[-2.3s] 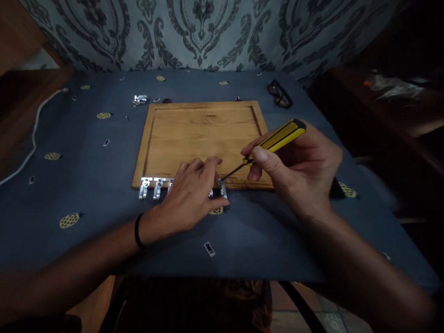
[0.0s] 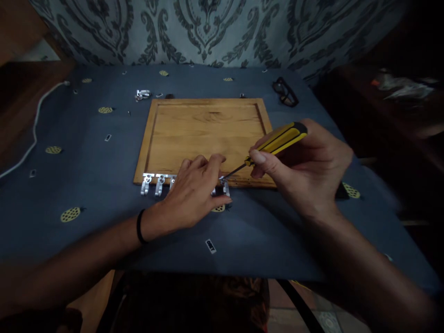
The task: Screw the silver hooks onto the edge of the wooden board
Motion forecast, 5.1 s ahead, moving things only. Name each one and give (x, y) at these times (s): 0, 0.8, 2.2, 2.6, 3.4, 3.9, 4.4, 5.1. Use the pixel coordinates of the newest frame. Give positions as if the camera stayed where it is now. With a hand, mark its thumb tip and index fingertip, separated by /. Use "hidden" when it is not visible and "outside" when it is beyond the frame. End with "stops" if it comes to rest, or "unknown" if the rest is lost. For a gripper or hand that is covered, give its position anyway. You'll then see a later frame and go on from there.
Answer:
yellow and black screwdriver: (271, 147) (296, 143) (269, 164) (269, 160) (282, 147) (274, 151) (263, 153) (277, 146)
right hand: (238, 157)/(262, 153) (272, 145)/(279, 146) (244, 173)/(251, 169) (242, 170)/(254, 166) (246, 150)/(266, 154) (238, 158)/(260, 159) (244, 166)/(248, 156) (246, 154)/(270, 158)

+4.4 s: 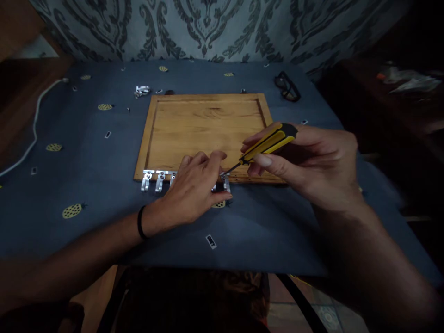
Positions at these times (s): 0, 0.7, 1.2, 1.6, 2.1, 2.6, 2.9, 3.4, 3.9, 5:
yellow and black screwdriver: (264, 147) (279, 140) (271, 142) (266, 146) (270, 149) (289, 139) (275, 142) (268, 144) (300, 134) (266, 144)
right hand: (245, 160)/(249, 150) (247, 148)/(272, 152) (240, 151)/(265, 154) (251, 151)/(247, 138) (247, 155)/(257, 157) (267, 138)/(271, 140) (253, 142)/(260, 146) (246, 154)/(250, 144) (273, 136)/(276, 142) (238, 160)/(248, 148)

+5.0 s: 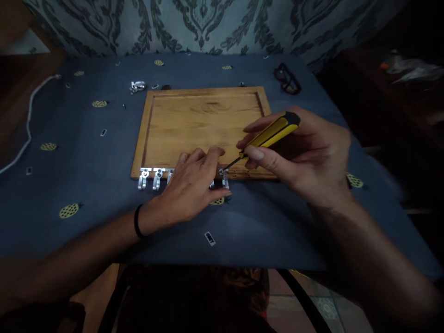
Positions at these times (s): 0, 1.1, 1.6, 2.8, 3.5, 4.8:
yellow and black screwdriver: (264, 138) (276, 132) (267, 137) (279, 130) (264, 138) (271, 134)
right hand: (235, 155)/(246, 142) (244, 143)/(258, 140) (239, 148)/(243, 137) (252, 134)/(254, 141) (233, 150)/(241, 146) (244, 139)/(256, 143)

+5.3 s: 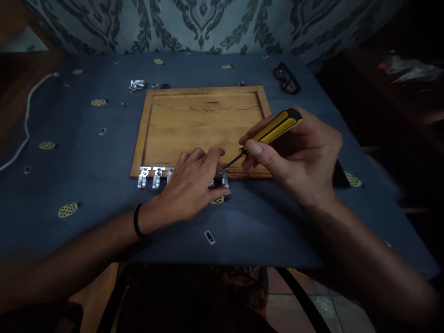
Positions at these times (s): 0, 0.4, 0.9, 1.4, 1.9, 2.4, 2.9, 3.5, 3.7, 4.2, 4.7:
yellow and black screwdriver: (265, 136) (265, 140) (317, 120) (272, 132) (261, 135) (260, 139) (271, 130) (259, 137) (259, 135) (258, 141) (294, 126)
right hand: (237, 147)/(250, 140) (236, 152)/(243, 150) (278, 126)/(271, 124) (248, 136)/(249, 136) (238, 148)/(240, 141) (232, 153)/(244, 148) (247, 140)/(247, 135) (235, 153)/(237, 146) (232, 154)/(241, 147) (227, 153)/(249, 157) (260, 132)/(265, 138)

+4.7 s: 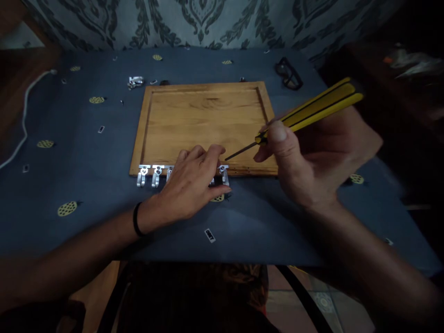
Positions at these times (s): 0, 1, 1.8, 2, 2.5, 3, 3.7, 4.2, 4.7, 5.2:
yellow and black screwdriver: (297, 121) (264, 132) (307, 120) (276, 130) (270, 132) (268, 133) (262, 138) (267, 138) (291, 131) (271, 135)
right hand: (261, 128)/(266, 134) (230, 147)/(240, 145) (268, 126)/(260, 134) (245, 137)/(248, 142) (238, 142)/(243, 146) (243, 143)/(238, 143) (230, 154)/(241, 153) (226, 146)/(251, 155) (256, 136)/(260, 150) (237, 144)/(249, 153)

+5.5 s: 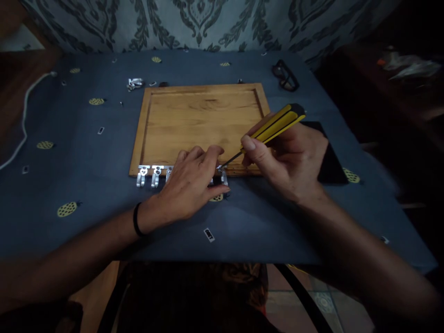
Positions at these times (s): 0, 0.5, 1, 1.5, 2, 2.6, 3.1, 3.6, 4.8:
yellow and black screwdriver: (266, 133) (257, 129) (257, 136) (260, 135) (268, 141) (276, 133) (268, 138) (261, 144) (263, 138)
right hand: (233, 146)/(245, 148) (235, 144)/(229, 132) (226, 156)/(240, 150) (223, 149)/(246, 151) (248, 139)/(241, 134) (264, 123)/(256, 136) (246, 139)/(248, 147) (237, 152)/(240, 154) (241, 144)/(244, 141)

